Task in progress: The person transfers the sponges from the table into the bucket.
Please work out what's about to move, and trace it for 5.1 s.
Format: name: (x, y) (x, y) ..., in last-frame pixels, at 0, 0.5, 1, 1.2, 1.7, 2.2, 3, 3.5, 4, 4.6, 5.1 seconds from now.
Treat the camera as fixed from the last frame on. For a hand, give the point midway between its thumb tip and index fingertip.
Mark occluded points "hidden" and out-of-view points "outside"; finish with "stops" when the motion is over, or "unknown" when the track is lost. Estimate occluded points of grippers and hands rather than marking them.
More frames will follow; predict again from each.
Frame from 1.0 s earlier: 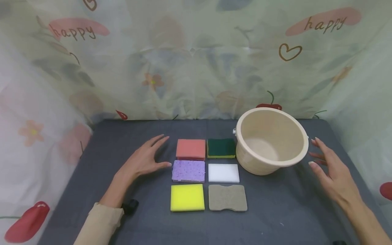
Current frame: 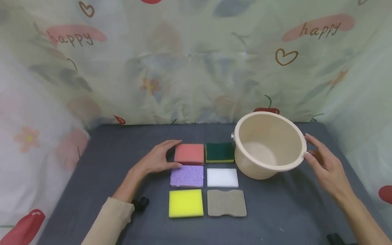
pink sponge: (189, 153) (189, 153) (189, 153) (188, 152) (186, 149) (193, 142) (208, 132) (222, 122) (236, 121) (253, 118) (261, 120)
left hand: (183, 152) (186, 152) (188, 151) (187, 151) (185, 147) (191, 140) (205, 130) (218, 123) (230, 119) (247, 117) (255, 118)

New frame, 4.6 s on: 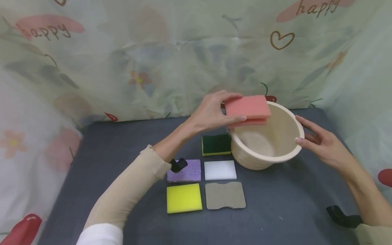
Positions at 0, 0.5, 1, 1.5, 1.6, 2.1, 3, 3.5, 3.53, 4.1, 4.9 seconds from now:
pink sponge: (248, 110) (256, 111) (264, 115) (272, 118) (273, 118) (275, 122) (273, 127) (267, 133) (267, 133) (256, 141) (256, 141)
left hand: (242, 108) (250, 109) (259, 114) (267, 118) (268, 118) (271, 121) (266, 125) (261, 132) (261, 132) (268, 128) (267, 120)

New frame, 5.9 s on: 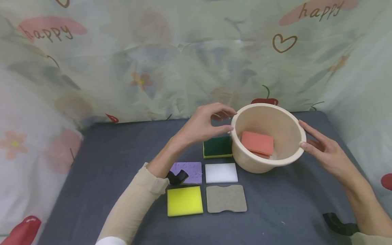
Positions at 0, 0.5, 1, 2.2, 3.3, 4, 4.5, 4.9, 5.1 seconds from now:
purple sponge: (187, 172) (187, 172) (187, 172) (187, 172) (187, 172) (184, 170) (182, 167) (180, 163) (181, 161)
left hand: (233, 122) (216, 129) (205, 138) (189, 158) (183, 170) (185, 171) (184, 168) (181, 163) (182, 162)

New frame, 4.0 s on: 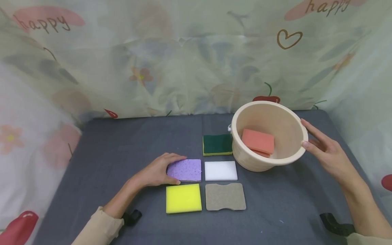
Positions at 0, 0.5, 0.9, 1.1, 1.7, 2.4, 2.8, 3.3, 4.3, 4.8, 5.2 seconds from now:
purple sponge: (184, 170) (183, 168) (180, 163) (181, 162) (184, 159) (191, 152) (196, 147) (208, 135) (232, 121) (248, 119) (261, 121)
left hand: (184, 168) (183, 165) (181, 161) (181, 160) (183, 157) (190, 152) (194, 147) (205, 134) (228, 120) (243, 118) (255, 120)

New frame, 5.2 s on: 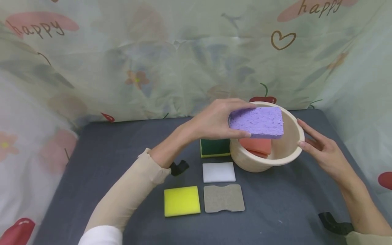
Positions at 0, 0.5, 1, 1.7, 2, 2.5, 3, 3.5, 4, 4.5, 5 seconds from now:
purple sponge: (257, 122) (266, 126) (271, 132) (270, 139) (270, 139) (270, 141) (268, 143) (262, 154) stops
left hand: (251, 121) (261, 125) (265, 131) (265, 138) (265, 138) (264, 139) (261, 142) (261, 140) (261, 136) (257, 136) (244, 136)

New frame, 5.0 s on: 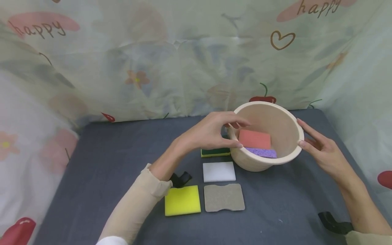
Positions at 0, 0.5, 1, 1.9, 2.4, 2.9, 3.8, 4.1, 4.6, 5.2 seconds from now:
left hand: (243, 135) (225, 140) (211, 144) (192, 157) (185, 167) (182, 178) (183, 195) (183, 198) (183, 199) (180, 193)

